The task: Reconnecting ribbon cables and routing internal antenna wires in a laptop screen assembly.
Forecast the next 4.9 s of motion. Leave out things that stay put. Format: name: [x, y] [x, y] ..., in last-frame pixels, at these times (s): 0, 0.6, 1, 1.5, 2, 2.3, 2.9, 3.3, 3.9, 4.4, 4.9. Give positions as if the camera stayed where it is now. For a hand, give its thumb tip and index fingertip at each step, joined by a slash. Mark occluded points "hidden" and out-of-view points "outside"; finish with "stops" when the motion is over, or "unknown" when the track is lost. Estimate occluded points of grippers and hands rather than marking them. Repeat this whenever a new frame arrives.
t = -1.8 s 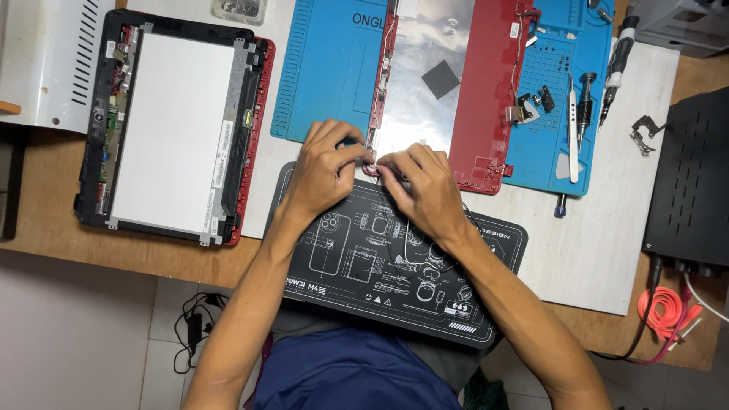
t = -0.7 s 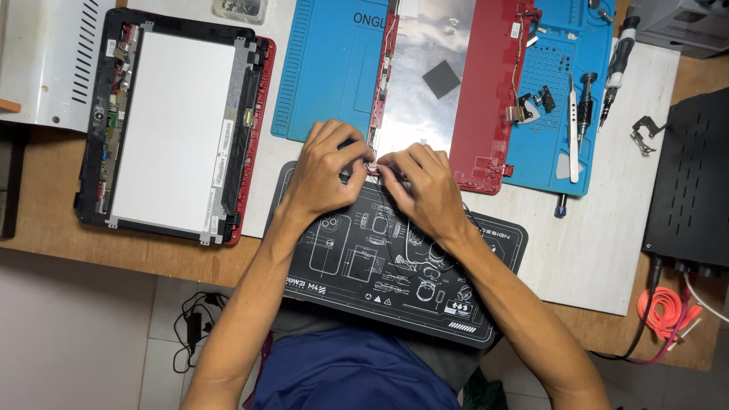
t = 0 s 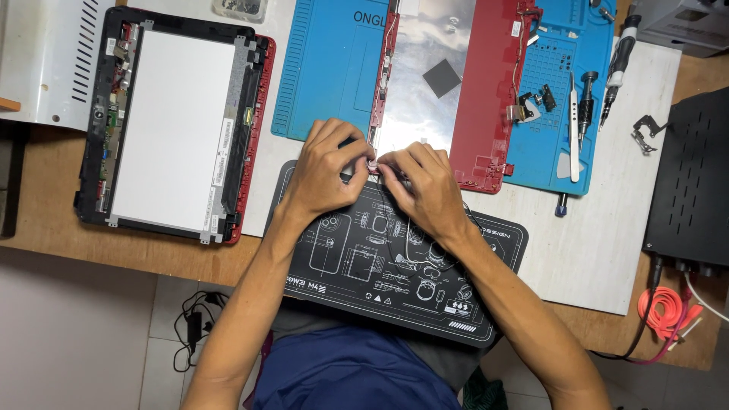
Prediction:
thin white antenna wire: [380, 184] [380, 184] [380, 184] [380, 185] [379, 185] [379, 184] [378, 184] [378, 185] [379, 191] [387, 204] [385, 204]
left hand: [362, 158]/[368, 160] [365, 159]/[368, 160] [365, 158]/[368, 160] [366, 157]/[368, 160] [371, 162]/[369, 162] [355, 148]/[366, 153] [347, 146]/[365, 154] [349, 150]/[364, 167] [346, 155]/[360, 172] stops
right hand: [382, 169]/[382, 164] [382, 168]/[382, 163] [382, 169]/[381, 164] [382, 168]/[382, 164] [383, 167]/[382, 163] [382, 167]/[382, 162] [381, 165]/[382, 161] [379, 168]/[379, 164] [376, 175]/[378, 170] [374, 179]/[377, 164] [372, 182]/[379, 160]

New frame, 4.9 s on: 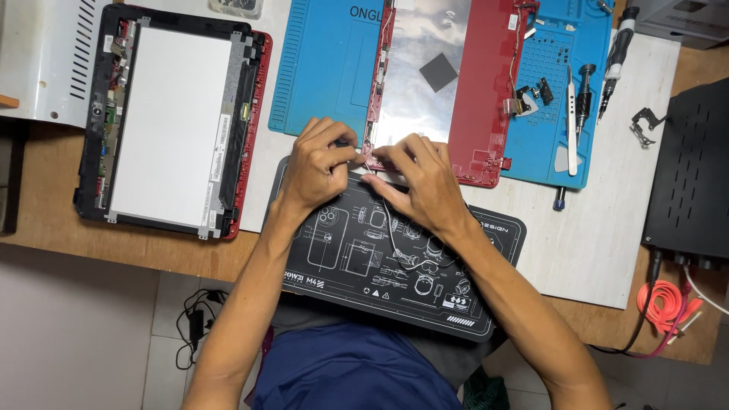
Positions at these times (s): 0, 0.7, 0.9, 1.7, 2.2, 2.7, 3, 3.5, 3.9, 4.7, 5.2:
thin white antenna wire: [383, 199] [384, 200] [385, 200] [385, 199] [381, 192] [380, 192] [381, 193] [380, 191] [380, 190] [380, 192] [376, 181]
right hand: [369, 177]/[376, 155] [370, 174]/[375, 162] [368, 175]/[372, 158] [365, 174]/[372, 158] [383, 154]/[373, 154] [381, 152]/[381, 158] [383, 154]/[380, 158] [386, 155]/[378, 156] [391, 158]/[380, 157] [394, 157]/[381, 155] [370, 183]/[388, 182]

